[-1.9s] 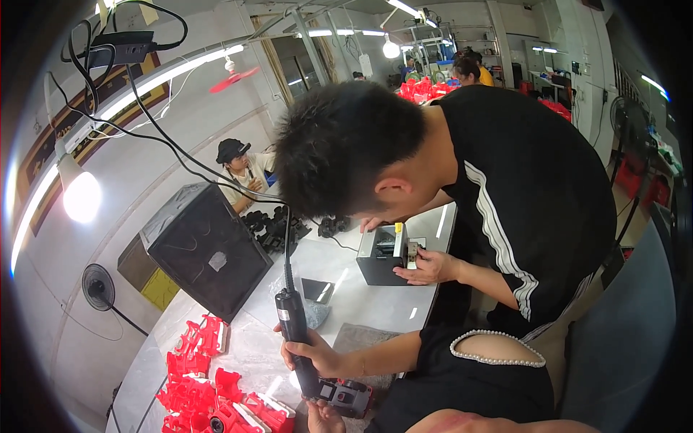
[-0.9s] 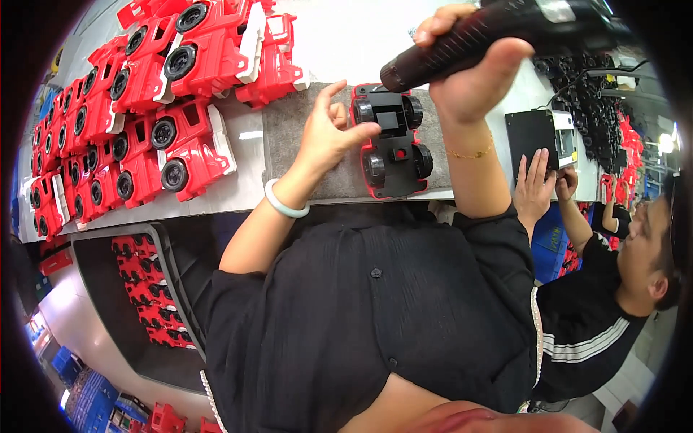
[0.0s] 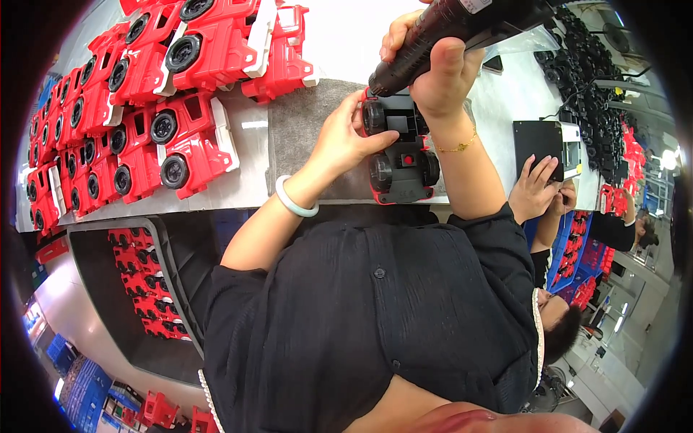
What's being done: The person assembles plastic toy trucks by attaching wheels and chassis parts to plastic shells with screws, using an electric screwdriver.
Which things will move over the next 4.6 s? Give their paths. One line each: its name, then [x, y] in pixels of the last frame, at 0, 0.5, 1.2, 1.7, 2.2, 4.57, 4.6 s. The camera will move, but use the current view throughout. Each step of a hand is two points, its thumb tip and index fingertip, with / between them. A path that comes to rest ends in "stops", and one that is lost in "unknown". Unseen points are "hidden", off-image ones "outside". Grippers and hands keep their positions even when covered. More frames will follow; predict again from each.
black electric screwdriver: [449, 30] [531, 125] [525, 147] [540, 159] [539, 162] [532, 159] [534, 161]
few small silver screws: hidden [351, 134] [382, 151] [404, 145] [405, 156] [391, 148] [389, 149]
left hand: [393, 136]/[374, 93] [298, 83]/[375, 89] [338, 95]/[413, 110] [389, 145]/[403, 143] [399, 164]/[395, 155] [346, 104]/[405, 117] [355, 107]/[405, 122]
right hand: [463, 42]/outside [599, 189]/[574, 66] [581, 215]/[567, 84] [599, 243]/[602, 125] [600, 237]/[600, 116] [588, 230]/[590, 107] [592, 234]/[598, 112]

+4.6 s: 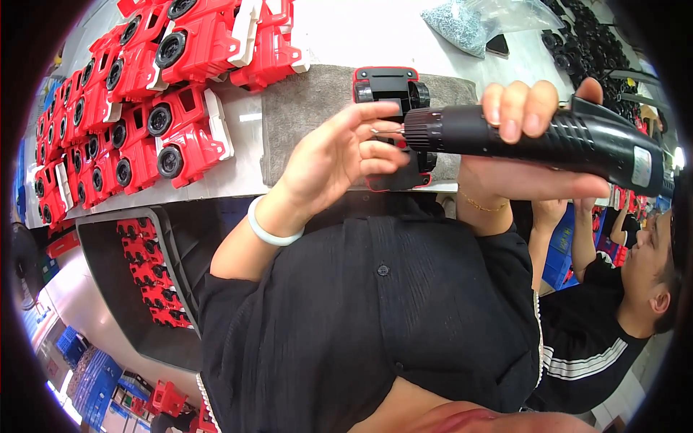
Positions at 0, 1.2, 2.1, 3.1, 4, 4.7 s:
black electric screwdriver: [533, 136] [487, 218] [476, 233] [494, 140] [486, 138] [518, 146]
left hand: [336, 88]/[393, 102] [394, 189]/[395, 135] [386, 188]/[397, 137] [469, 4]/[488, 5] [453, 8]/[447, 7] outside
right hand: [604, 225]/[602, 77] [522, 302]/[538, 134] [488, 308]/[468, 163] [516, 135]/[484, 110] [496, 137]/[470, 119] [541, 152]/[503, 117]

